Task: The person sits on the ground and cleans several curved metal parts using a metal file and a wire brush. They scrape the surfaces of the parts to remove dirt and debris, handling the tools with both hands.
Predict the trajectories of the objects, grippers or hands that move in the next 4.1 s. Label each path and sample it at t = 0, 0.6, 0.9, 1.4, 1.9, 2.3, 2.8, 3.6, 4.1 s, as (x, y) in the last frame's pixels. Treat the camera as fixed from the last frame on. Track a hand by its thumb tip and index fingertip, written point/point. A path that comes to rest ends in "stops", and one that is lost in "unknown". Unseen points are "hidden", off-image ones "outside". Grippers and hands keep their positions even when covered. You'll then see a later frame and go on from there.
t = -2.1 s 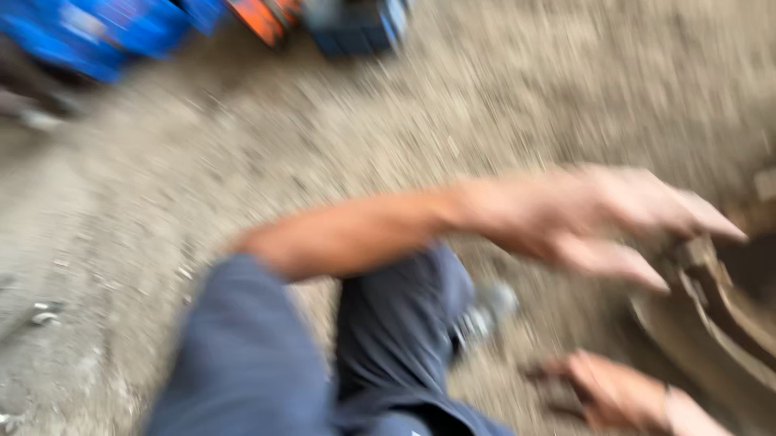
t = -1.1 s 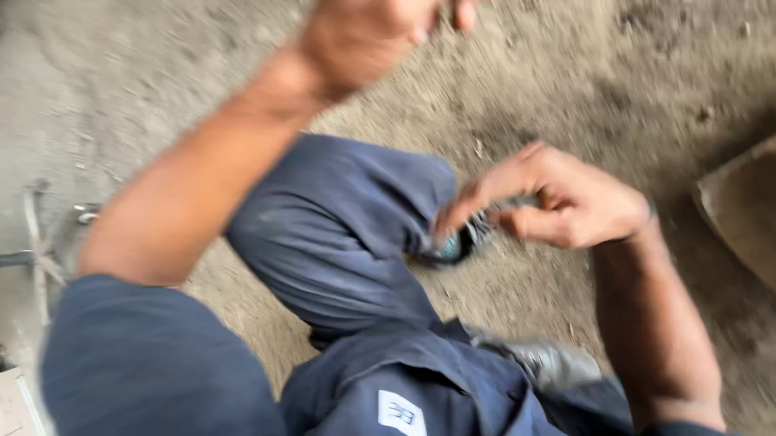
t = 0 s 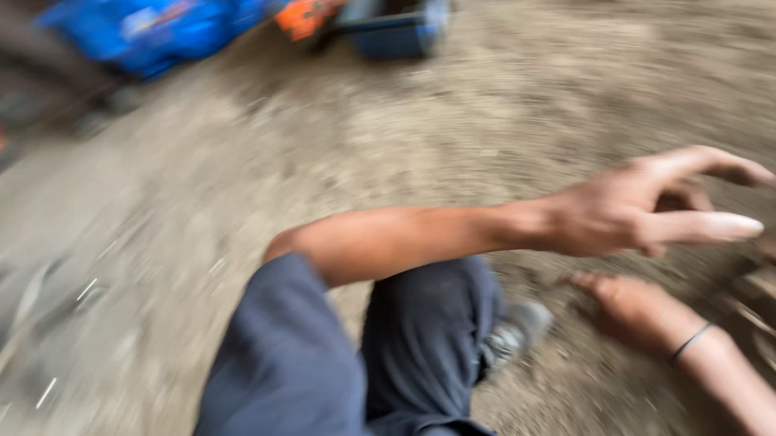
rusty curved brake shoe: (749, 309) outside outside outside outside outside outside outside outside
left hand: (729, 235)/(757, 176) (730, 161)/(752, 130) (728, 233)/(726, 196) (763, 246)/(711, 230) (755, 249)/(724, 232) (724, 253)/(706, 217) (720, 243)/(708, 225) (729, 245)/(713, 244) (724, 239)/(695, 241)
right hand: (590, 311)/(573, 291) outside outside outside outside outside outside outside outside

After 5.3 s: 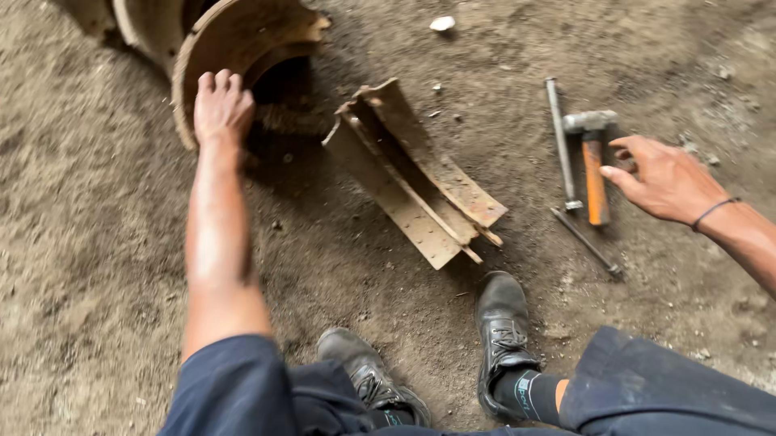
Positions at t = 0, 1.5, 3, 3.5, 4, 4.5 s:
rusty curved brake shoe: (412, 173) (400, 151) (391, 176) (396, 188) (391, 178) (390, 173)
thin metal file: (586, 241) (586, 241) (471, 215) (458, 213) (446, 187) (441, 182)
left hand: (243, 104)/(240, 99) (473, 240)/(467, 210) (462, 270)/(474, 247) (453, 273)/(471, 241) (452, 271)/(469, 237) (451, 268)/(466, 231)
right hand: (608, 169)/(618, 143) (571, 217)/(579, 205) (491, 230)/(484, 224) (480, 233)/(471, 221) (468, 212)/(461, 202) (460, 197)/(452, 190)

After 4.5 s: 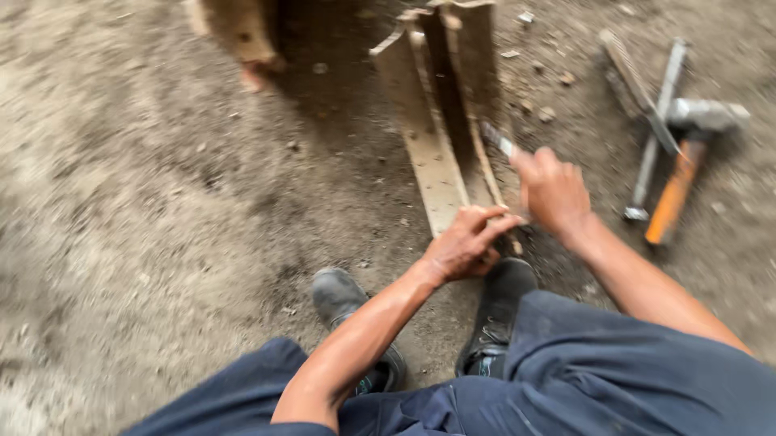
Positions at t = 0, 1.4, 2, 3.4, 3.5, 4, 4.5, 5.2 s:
thin metal file: (506, 147) (475, 87) (472, 56) (480, 81) (484, 98) (475, 60) (482, 43) (481, 31)
right hand: (524, 171)/(516, 160) (495, 104)/(488, 103) (497, 75)/(492, 76) (504, 94)/(494, 94) (513, 115)/(503, 115) (505, 72)/(495, 80) (521, 63)/(517, 76) (519, 56)/(509, 60)

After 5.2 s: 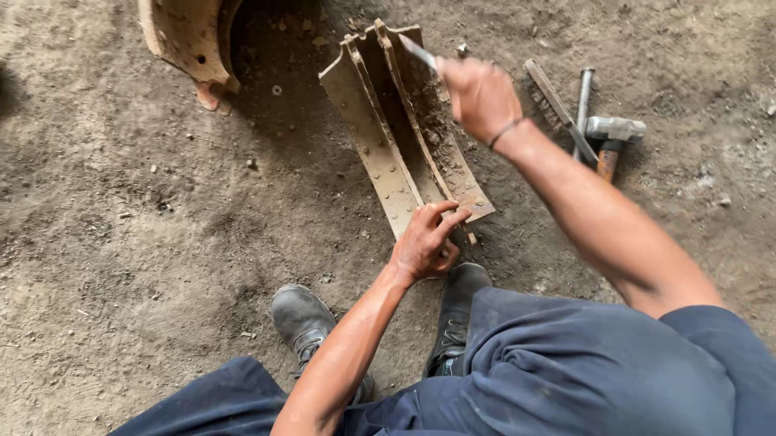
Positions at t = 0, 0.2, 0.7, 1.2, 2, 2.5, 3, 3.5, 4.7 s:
thin metal file: (424, 57) (451, 134) (434, 120) (412, 59) (469, 14) (437, 132) (448, 150) (458, 159) (484, 171)
right hand: (459, 78)/(451, 82) (476, 142)/(463, 140) (458, 134)/(450, 129) (444, 80)/(433, 73) (495, 63)/(484, 53) (463, 130)/(453, 128) (473, 141)/(465, 142) (488, 145)/(476, 151) (506, 180)/(502, 176)

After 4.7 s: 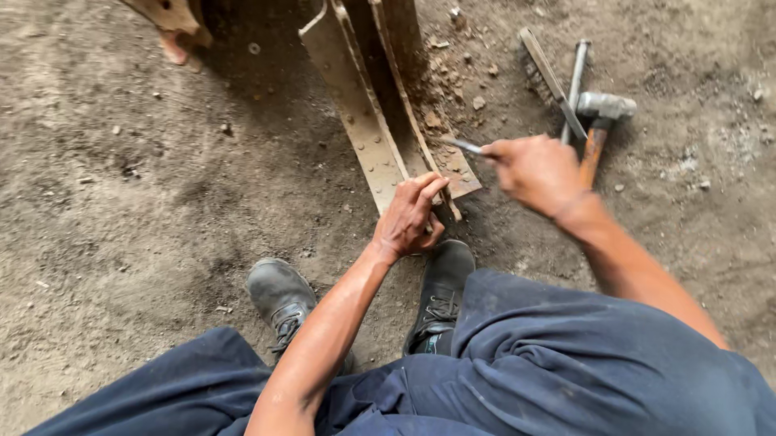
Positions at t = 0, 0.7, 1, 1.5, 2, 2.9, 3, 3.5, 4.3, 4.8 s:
thin metal file: (470, 148) (492, 178) (483, 161) (489, 158) (484, 160) (468, 137) (444, 106) (454, 89) (461, 95) (465, 89)
left hand: (430, 217)/(444, 178) (431, 223)/(447, 187) (431, 224)/(444, 185) (430, 223)/(444, 185) (434, 220)/(445, 180) (430, 216)/(446, 175) (430, 216)/(445, 173) (430, 218)/(444, 175) (413, 229)/(431, 184) (360, 225)/(386, 172)
right hand: (493, 159)/(489, 154) (500, 181)/(498, 174) (499, 177)/(499, 170) (502, 173)/(505, 167) (493, 163)/(496, 159) (480, 137)/(480, 137) (460, 121)/(464, 130) (468, 102)/(470, 99) (475, 104)/(475, 100) (484, 110)/(482, 115)

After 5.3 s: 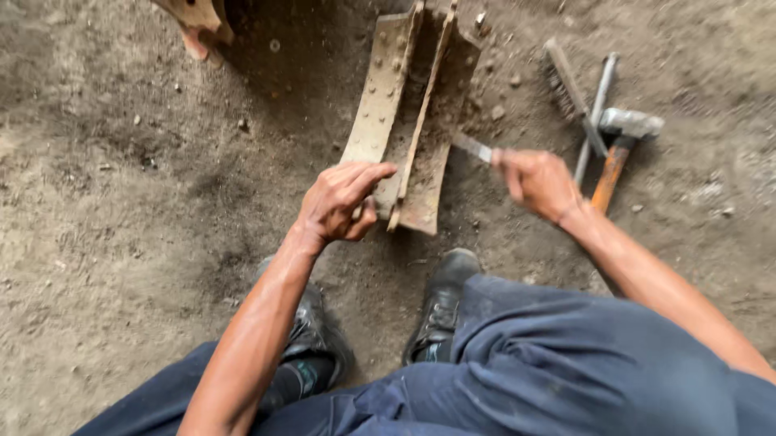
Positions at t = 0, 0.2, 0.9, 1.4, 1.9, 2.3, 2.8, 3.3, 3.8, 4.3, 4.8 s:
thin metal file: (480, 150) (492, 85) (485, 125) (482, 135) (463, 165) (459, 139) (454, 162) (471, 134) (470, 140) (455, 180) (451, 186)
right hand: (504, 154)/(501, 163) (514, 115)/(510, 129) (501, 150)/(495, 147) (502, 158)/(496, 153) (486, 178)/(483, 168) (481, 146)/(479, 143) (477, 180)/(473, 166) (489, 153)/(487, 144) (491, 161)/(489, 161) (489, 183)/(482, 179) (473, 191)/(469, 181)

